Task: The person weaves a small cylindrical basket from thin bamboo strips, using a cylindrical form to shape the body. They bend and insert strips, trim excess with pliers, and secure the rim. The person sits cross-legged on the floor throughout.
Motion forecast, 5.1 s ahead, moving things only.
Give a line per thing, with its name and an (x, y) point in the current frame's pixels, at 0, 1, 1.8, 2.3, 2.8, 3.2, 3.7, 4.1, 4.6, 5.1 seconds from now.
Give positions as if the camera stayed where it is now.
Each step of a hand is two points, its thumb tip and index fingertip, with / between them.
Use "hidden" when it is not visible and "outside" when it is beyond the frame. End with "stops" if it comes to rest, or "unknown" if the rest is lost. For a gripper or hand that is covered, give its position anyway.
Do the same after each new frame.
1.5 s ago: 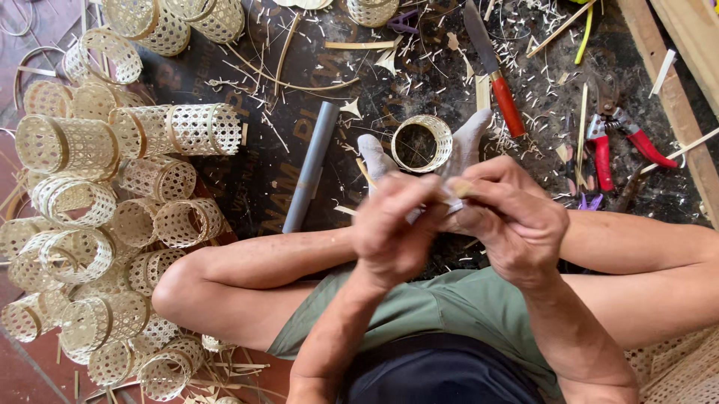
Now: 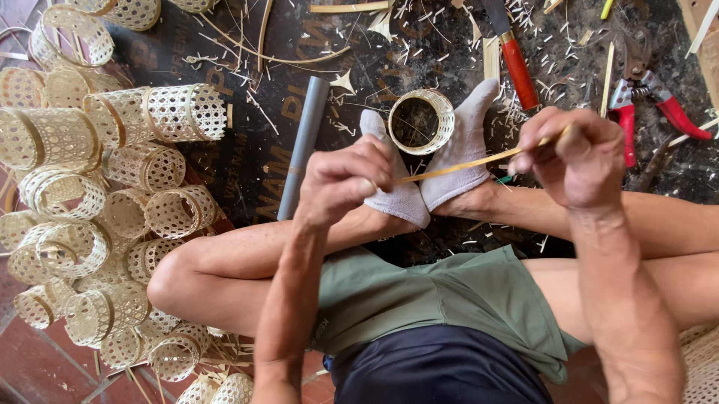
small woven bamboo basket: (421, 121) (415, 112) (413, 110) (413, 106) (417, 108) (416, 111) (417, 107) (419, 110) (417, 103) (420, 100)
left hand: (372, 195)/(383, 186) (411, 173)/(419, 151) (410, 176)/(418, 150) (410, 177)/(415, 151) (413, 169)/(417, 150) (410, 170)/(416, 149) (426, 153)/(429, 132) (420, 148)/(422, 144) (414, 150)/(417, 139) (413, 147)/(415, 138)
right hand: (564, 139)/(540, 140) (453, 155)/(441, 141) (442, 178)/(438, 144) (424, 155)/(424, 130) (436, 134)/(437, 138) (447, 138)/(438, 137) (450, 140)/(441, 133) (450, 141)/(443, 136) (454, 142)/(440, 133) (447, 139)/(446, 132)

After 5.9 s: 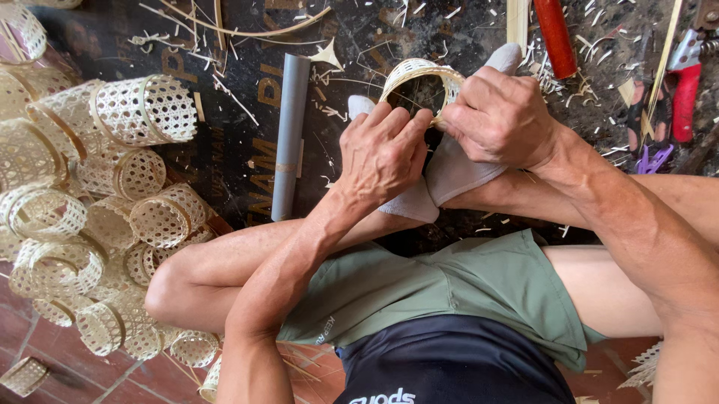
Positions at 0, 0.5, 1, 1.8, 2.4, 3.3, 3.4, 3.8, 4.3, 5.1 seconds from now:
small woven bamboo basket: (422, 92) (425, 92) (422, 103) (424, 116) (420, 117) stops
red-handled cutting pliers: (691, 61) (691, 61) (691, 61) (691, 61) (714, 68) (462, 209) (458, 211) (462, 209) (718, 68) (663, 112)
left hand: (421, 138)/(430, 111) (431, 129)/(431, 115) (432, 147)/(430, 142) (438, 154)/(437, 150) (435, 154)/(432, 150) (433, 158)/(431, 150) (433, 157)/(430, 149) (432, 158)/(429, 150) (432, 158)/(431, 152) (425, 152)/(422, 149)
right hand: (449, 121)/(458, 117) (450, 122)/(457, 116) (467, 133)/(451, 130) outside (687, 87)/outside (453, 231)/(458, 216) (449, 231)/(456, 214) (461, 225)/(467, 219) (678, 81)/outside (455, 140)/(458, 136)

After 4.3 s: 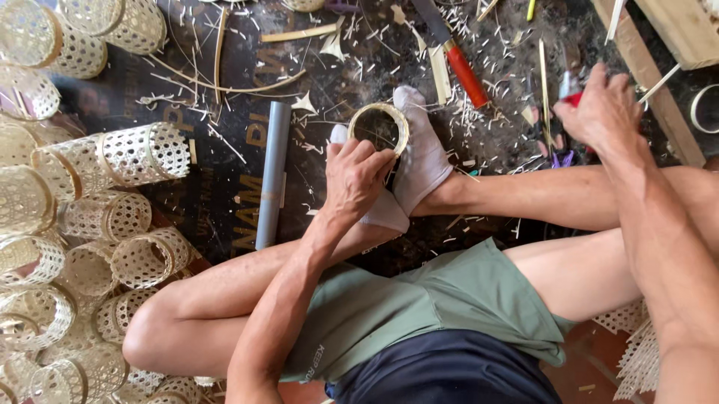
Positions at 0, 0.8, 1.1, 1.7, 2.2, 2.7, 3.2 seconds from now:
small woven bamboo basket: (379, 130) (378, 128) (380, 124) (379, 118) (377, 119) (380, 121) (402, 212)
red-handled cutting pliers: (573, 88) (534, 96) stops
left hand: (394, 162)/(393, 155) (388, 157)/(386, 154) (385, 154)/(383, 146) (387, 155)/(383, 148) (392, 154)/(392, 146) (392, 155)/(394, 154) (378, 207)/(377, 182)
right hand: (557, 104)/(605, 58) (410, 147)/(411, 143) (414, 138)/(404, 132) (412, 132)/(418, 131) (414, 143)/(415, 139) (417, 145)/(405, 140) (406, 172)/(405, 164)

